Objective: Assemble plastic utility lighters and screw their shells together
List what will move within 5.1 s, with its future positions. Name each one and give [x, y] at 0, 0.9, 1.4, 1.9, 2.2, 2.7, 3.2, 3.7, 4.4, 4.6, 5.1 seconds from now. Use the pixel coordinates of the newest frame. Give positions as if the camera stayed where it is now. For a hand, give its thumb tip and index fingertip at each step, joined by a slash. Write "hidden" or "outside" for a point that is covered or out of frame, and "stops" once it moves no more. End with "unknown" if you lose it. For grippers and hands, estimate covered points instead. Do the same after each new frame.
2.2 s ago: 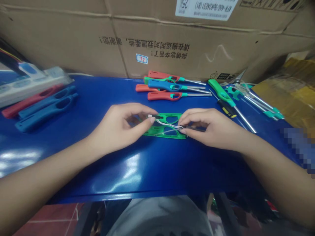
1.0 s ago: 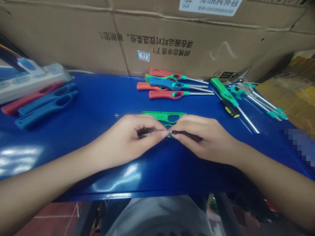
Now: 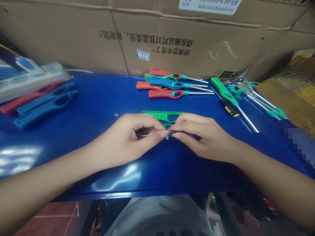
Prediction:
metal lighter nozzle tube with wires and igniter: [173, 132] [171, 135] [176, 133] [173, 138] [181, 134] [179, 130] [182, 131] [185, 131] [189, 119] [193, 113] [186, 129]
left hand: [168, 134]/[166, 140] [167, 137]/[169, 135] [166, 135]/[168, 135] [169, 141]/[172, 142] [168, 142]/[170, 140] [167, 136]/[167, 120] [158, 129]/[161, 127] [159, 131]/[162, 128] unknown
right hand: [175, 137]/[167, 138] [173, 139]/[163, 133] [174, 140]/[178, 136] [170, 144]/[172, 141] [171, 141]/[178, 144] [179, 132]/[187, 134] [182, 136]/[188, 135] [185, 132]/[190, 133] [193, 120]/[195, 123] [196, 116]/[195, 119] [187, 131]/[190, 133]

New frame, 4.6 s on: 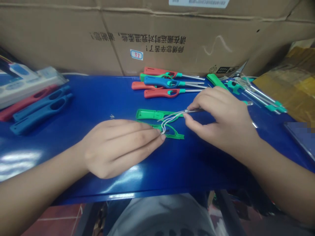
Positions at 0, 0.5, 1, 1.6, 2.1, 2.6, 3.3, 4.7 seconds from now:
metal lighter nozzle tube with wires and igniter: [187, 111] [181, 128] [182, 134] [182, 130] [183, 130] [182, 130] [177, 131] [171, 135]
green plastic lighter shell half: [163, 131] [163, 131] [157, 131] [157, 130] [158, 130] [156, 131] [156, 130] [161, 133]
left hand: [147, 148]/[171, 148] [151, 123]/[153, 120] [154, 130]/[155, 128] [156, 129]/[157, 128] [154, 135]/[160, 127] [149, 133]/[158, 123] [151, 134]/[157, 127] [155, 139]/[164, 138]
right hand: [190, 114]/[190, 117] [182, 130]/[186, 131] [181, 136]/[185, 137] [185, 131]/[187, 133] [184, 131]/[188, 133] [183, 130]/[186, 132] [179, 129]/[179, 133] [175, 139]/[171, 138]

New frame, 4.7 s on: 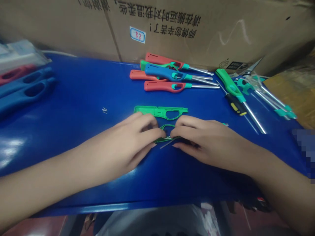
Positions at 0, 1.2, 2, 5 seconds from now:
right hand: [178, 143]/[173, 141] [177, 135]/[176, 136] [177, 135]/[174, 137] [180, 134]/[181, 139]

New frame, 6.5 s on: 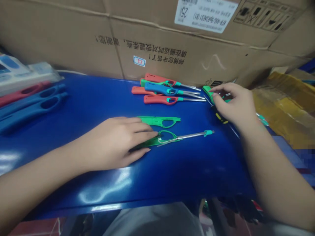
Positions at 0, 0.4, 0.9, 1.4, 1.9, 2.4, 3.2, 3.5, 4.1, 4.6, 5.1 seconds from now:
metal lighter nozzle tube with wires and igniter: [183, 137] [186, 137] [184, 138] [170, 140] [170, 142] [174, 142] [175, 138] [176, 137] [177, 137] [187, 124] [171, 138]
green plastic lighter shell half: [153, 141] [156, 140] [154, 141] [155, 139] [158, 141] [158, 140] [164, 143] stops
left hand: [148, 147]/[158, 137] [148, 147]/[163, 137] [145, 145]/[163, 136] [153, 145]/[162, 135] [153, 145]/[162, 141] [154, 143]/[163, 138] [160, 149]/[161, 143] [161, 147]/[160, 142] [161, 148]/[160, 142] [160, 148]/[157, 144] [161, 148]/[161, 141]
right hand: [214, 96]/[208, 94] [216, 96]/[211, 93] [212, 97]/[208, 95] [166, 135]/[168, 137] [168, 136]/[171, 140] [165, 143]/[168, 142] [171, 139]/[171, 142] [170, 137]/[171, 144] [171, 137]/[168, 143] [172, 142]/[171, 149] [175, 138]/[174, 146]

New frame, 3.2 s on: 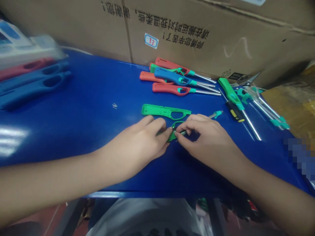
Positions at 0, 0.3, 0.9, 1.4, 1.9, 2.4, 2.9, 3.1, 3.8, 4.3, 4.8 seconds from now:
metal lighter nozzle tube with wires and igniter: [184, 132] [185, 131] [186, 131] [200, 118] [181, 132] [178, 132] [219, 130] [224, 129] [177, 134] [184, 133] [224, 132]
green plastic lighter shell half: [171, 136] [171, 135] [172, 135] [172, 136] [172, 135] [167, 131] stops
left hand: [167, 142]/[168, 136] [169, 140]/[167, 134] [168, 141]/[167, 135] [167, 141]/[163, 137] [168, 141]/[168, 133] [163, 136]/[173, 124] [163, 135]/[173, 125] [164, 135]/[173, 128] [163, 137]/[169, 133] stops
right hand: [179, 132]/[179, 135] [179, 130]/[178, 137] [179, 130]/[176, 137] [180, 136]/[178, 143] [185, 132]/[182, 140] [182, 133]/[173, 127] [172, 146]/[172, 135] [176, 141]/[172, 133] [179, 135]/[176, 135] [174, 133]/[171, 136] [175, 138]/[170, 139]

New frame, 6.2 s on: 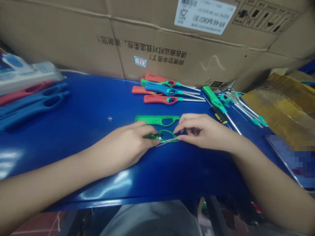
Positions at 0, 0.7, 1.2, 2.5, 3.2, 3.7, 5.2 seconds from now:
metal lighter nozzle tube with wires and igniter: [176, 139] [175, 139] [173, 141] [188, 139] [186, 138] [181, 139] [169, 144]
small teal plastic trigger: hidden hidden hidden [235, 93] [186, 121] [174, 130] [163, 138]
left hand: [156, 145]/[163, 144] [153, 143]/[160, 144] [155, 144]/[162, 145] [155, 143]/[162, 137] [156, 141]/[163, 133] [155, 143]/[161, 135] [155, 144]/[163, 134]
right hand: [177, 139]/[174, 137] [173, 142]/[170, 142] [173, 139]/[175, 142] [221, 95]/[224, 96] [185, 126]/[187, 116] [179, 132]/[181, 134] [174, 141]/[174, 144]

